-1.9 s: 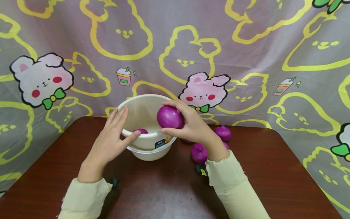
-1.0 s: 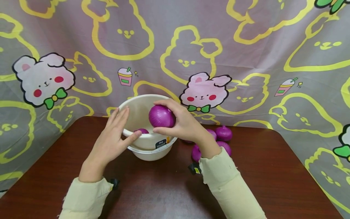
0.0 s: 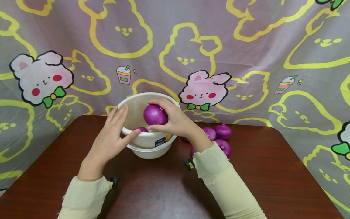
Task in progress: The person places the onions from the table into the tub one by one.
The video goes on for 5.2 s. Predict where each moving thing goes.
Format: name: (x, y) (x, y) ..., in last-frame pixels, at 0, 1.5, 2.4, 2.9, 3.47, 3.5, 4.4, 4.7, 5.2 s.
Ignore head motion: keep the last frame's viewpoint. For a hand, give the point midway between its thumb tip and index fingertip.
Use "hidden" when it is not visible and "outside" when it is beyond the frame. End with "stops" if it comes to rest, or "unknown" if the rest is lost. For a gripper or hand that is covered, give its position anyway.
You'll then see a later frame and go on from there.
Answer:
purple onion: (156, 116) hidden hidden (154, 130) stops
right hand: (147, 117) (151, 113) (160, 117) (166, 122) (169, 125) (170, 125) (175, 139) (179, 142) (185, 149)

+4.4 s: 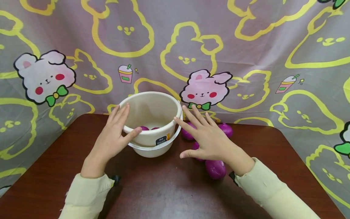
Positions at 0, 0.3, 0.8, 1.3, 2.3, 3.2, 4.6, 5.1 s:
right hand: (177, 137) (181, 141) (186, 147) (190, 153) (198, 164) (202, 171) (205, 177) (205, 175)

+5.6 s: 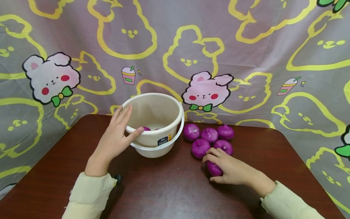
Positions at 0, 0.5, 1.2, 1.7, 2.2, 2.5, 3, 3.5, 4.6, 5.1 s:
purple onion: (215, 167) (216, 162) (215, 156) (212, 150) (211, 146) (211, 143) (210, 139) (210, 137) (211, 131) (212, 127)
right hand: (206, 172) (206, 167) (205, 162) (202, 154) (200, 148) (200, 146) (200, 141) (200, 138) (202, 130) (202, 126)

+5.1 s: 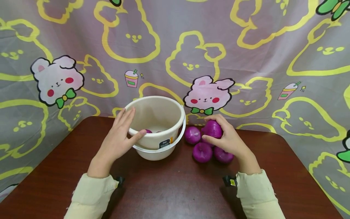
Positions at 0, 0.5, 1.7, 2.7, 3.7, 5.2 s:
purple onion: (213, 130) (213, 128) (212, 121) (205, 116) (195, 114) (171, 113)
right hand: (204, 128) (203, 126) (202, 119) (195, 114) (186, 113) (161, 114)

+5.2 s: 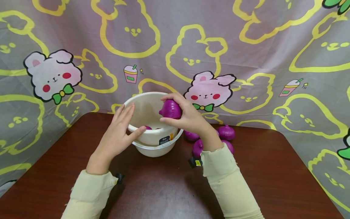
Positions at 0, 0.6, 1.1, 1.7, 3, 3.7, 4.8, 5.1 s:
purple onion: (172, 110) (163, 110) (159, 112) (149, 126) stops
right hand: (161, 111) (152, 111) (148, 113) (147, 115) (153, 112) (163, 119) (182, 126) (186, 126)

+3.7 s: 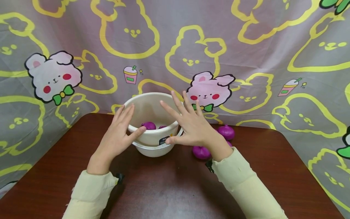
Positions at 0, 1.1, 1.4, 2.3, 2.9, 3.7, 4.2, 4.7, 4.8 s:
right hand: (163, 119) (182, 125) (185, 126) (202, 123) (214, 124) (216, 130) (215, 134) (215, 140) (215, 141)

